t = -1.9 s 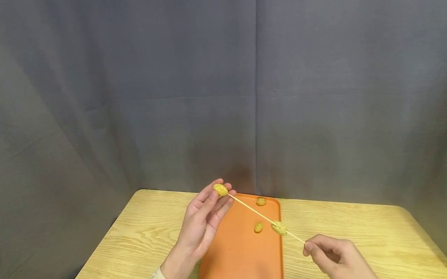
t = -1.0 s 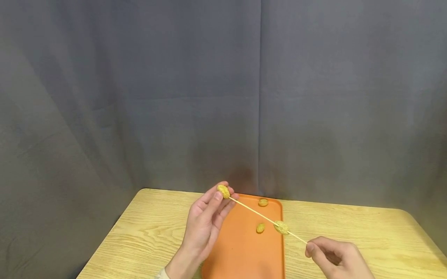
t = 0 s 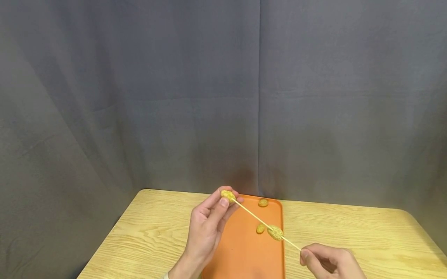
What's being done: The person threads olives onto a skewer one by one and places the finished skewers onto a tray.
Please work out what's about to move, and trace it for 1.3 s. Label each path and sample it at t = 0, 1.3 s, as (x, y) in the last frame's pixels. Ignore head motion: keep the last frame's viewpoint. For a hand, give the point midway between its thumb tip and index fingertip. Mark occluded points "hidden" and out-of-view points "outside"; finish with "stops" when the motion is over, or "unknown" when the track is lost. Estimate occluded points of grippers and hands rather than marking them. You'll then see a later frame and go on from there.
wooden skewer: (267, 226) (252, 226)
green olive: (228, 195) (242, 213)
left hand: (232, 192) (248, 208)
right hand: (297, 248) (276, 257)

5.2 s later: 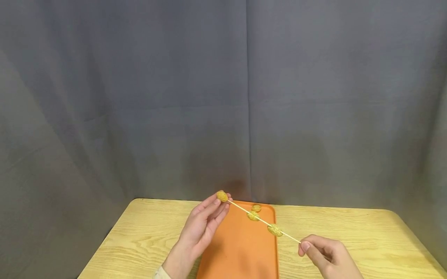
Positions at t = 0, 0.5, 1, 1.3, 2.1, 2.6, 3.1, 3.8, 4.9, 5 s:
wooden skewer: (265, 222) (264, 224) (264, 225) (264, 225) (260, 221) (254, 225) (253, 227) stops
green olive: (253, 215) (253, 216) (251, 217) (251, 216) (247, 213) (242, 216) stops
green olive: (222, 196) (223, 198) (227, 201) (228, 202) (197, 185) (209, 195) (207, 195) (209, 197) (224, 208) (226, 208)
left hand: (223, 194) (224, 196) (228, 198) (229, 199) (201, 183) (212, 191) (210, 192) (211, 196) (227, 211) (228, 210)
right hand: (297, 242) (296, 244) (294, 245) (294, 245) (295, 246) (289, 248) stops

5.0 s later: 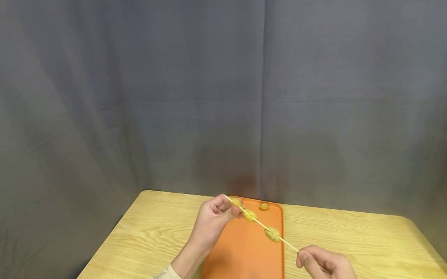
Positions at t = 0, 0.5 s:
wooden skewer: (263, 225) (280, 211)
green olive: (250, 215) (266, 202)
green olive: (236, 203) (253, 190)
left hand: (238, 205) (246, 193)
right hand: (296, 249) (312, 240)

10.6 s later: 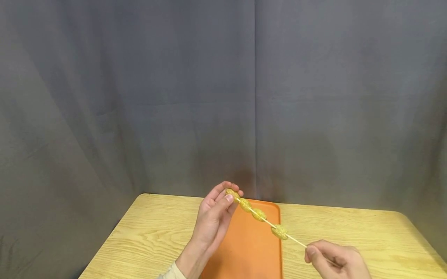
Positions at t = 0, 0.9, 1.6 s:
right hand: (304, 246) (299, 245) (280, 245)

